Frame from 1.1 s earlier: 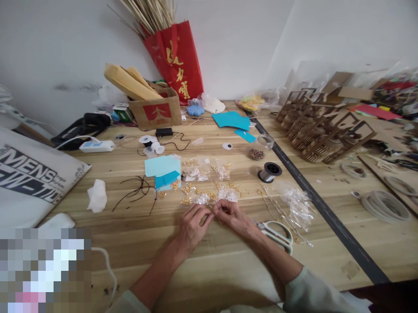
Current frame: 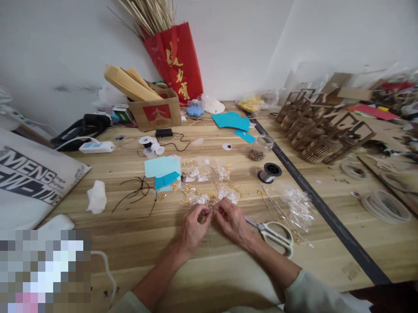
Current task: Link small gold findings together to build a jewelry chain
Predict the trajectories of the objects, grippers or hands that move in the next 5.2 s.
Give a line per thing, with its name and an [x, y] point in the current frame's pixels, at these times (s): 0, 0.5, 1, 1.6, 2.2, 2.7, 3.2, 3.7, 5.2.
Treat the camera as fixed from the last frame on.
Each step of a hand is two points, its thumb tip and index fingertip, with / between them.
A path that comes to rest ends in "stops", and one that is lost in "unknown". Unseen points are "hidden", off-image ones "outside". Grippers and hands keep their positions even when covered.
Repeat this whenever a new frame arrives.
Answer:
thin gold beaded chain with ring: [212, 214] [211, 218] [212, 219] [212, 220] [208, 218] [209, 212] [210, 213] [213, 216] [219, 226]
left hand: [209, 212]/[211, 215] [210, 212]/[214, 214] [213, 214]/[215, 217] [213, 214]/[213, 216] [209, 210]/[207, 216] [208, 206]/[207, 214] [208, 208]/[208, 213] [213, 209]/[212, 216] [222, 222]/[217, 221]
right hand: [216, 211]/[215, 215] [215, 209]/[218, 214] [215, 210]/[218, 215] [214, 212]/[217, 216] [221, 205]/[222, 210] [221, 201]/[225, 207] [219, 202]/[221, 208] [219, 203]/[222, 210] [214, 211]/[216, 215]

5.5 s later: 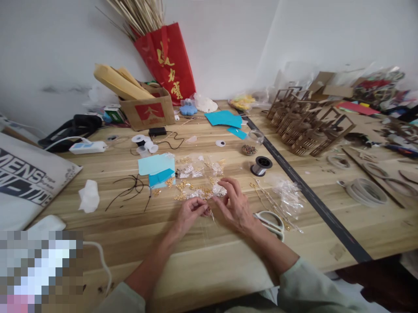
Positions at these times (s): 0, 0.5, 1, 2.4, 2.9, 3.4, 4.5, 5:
left hand: [211, 205]/[207, 208] [207, 203]/[205, 206] [209, 206]/[209, 207] [211, 211]/[217, 199] [212, 212]/[214, 217] stops
right hand: [215, 199]/[216, 186] [209, 209]/[207, 207] [215, 209]/[212, 209] [219, 210]/[218, 212] [218, 210]/[219, 213] [221, 212]/[219, 213] [223, 211]/[220, 213] [225, 211]/[222, 211]

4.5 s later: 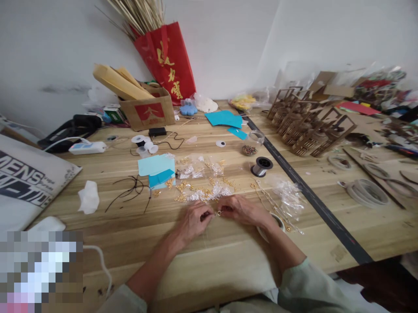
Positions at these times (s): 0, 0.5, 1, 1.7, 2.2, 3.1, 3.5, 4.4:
white-handled scissors: [269, 222] [269, 222] [259, 223] [257, 243] [247, 251] [238, 241] stops
right hand: [224, 212]/[220, 215] [226, 213]/[222, 212] [266, 227]/[260, 223] [275, 255]/[246, 233] [258, 245]/[239, 248] [240, 239]/[233, 246] [237, 238]/[230, 243] [236, 240]/[231, 245]

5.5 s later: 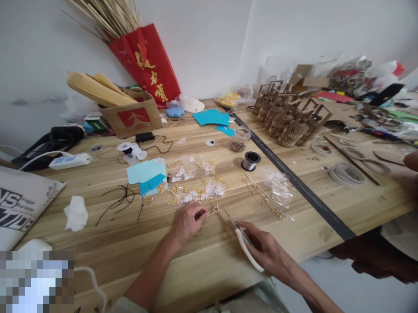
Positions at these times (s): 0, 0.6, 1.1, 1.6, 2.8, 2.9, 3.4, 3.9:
thin gold beaded chain with ring: [210, 213] [204, 219] [204, 219] [206, 216] [201, 219] [200, 218] [197, 225] [191, 226]
white-handled scissors: [242, 238] [251, 216] [256, 216] stops
left hand: [207, 213]/[207, 216] [198, 209]/[201, 207] [205, 216]/[207, 218] [204, 216]/[205, 215] [194, 222]/[196, 224] [195, 222]/[197, 222] [191, 232]/[195, 226] [186, 233]/[186, 236]
right hand: [241, 241]/[234, 229] [257, 220]/[250, 210] [210, 207]/[201, 196] [241, 209]/[243, 217] [216, 212]/[216, 214] [217, 211]/[215, 213] [215, 210]/[214, 214] [214, 210]/[214, 213]

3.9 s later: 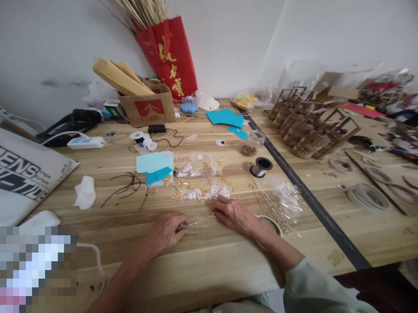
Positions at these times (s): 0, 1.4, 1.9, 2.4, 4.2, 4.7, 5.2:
thin gold beaded chain with ring: [192, 223] [204, 216] [206, 217] [206, 215] [189, 220] [198, 218] [193, 220]
left hand: [186, 229]/[185, 232] [206, 215]/[208, 219] [207, 217]/[209, 219] [205, 214]/[208, 217] unknown
right hand: [217, 211]/[217, 214] [213, 216]/[211, 214] [213, 217]/[211, 214] [213, 215]/[210, 213] [217, 214]/[210, 213] [213, 219]/[210, 214] [217, 212]/[218, 210]

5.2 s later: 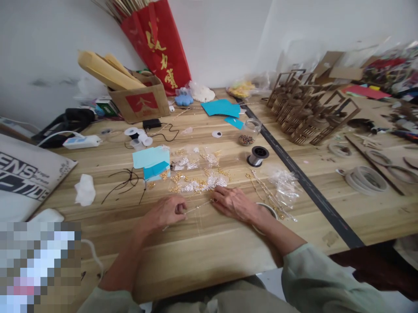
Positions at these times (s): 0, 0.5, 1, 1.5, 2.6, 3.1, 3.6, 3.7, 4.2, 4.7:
thin gold beaded chain with ring: [189, 210] [189, 211] [193, 205] [192, 208] [184, 210] [182, 211] [180, 212] [180, 212] [180, 212] [171, 216]
left hand: [184, 216]/[185, 213] [183, 213]/[183, 215] [189, 209]/[187, 207] [180, 212]/[181, 213] [154, 223]/[158, 223] [152, 226]/[153, 230] [148, 228]/[150, 235] [148, 228]/[149, 235] [149, 228]/[152, 226] [207, 206]/[207, 212]
right hand: [213, 202]/[214, 200] [215, 203]/[218, 202] [222, 199]/[221, 200] [218, 202]/[218, 204] [213, 198]/[212, 199] [212, 197]/[211, 201] [212, 198]/[211, 199] [212, 198]/[211, 199] [212, 197]/[210, 200] [223, 195]/[218, 199]

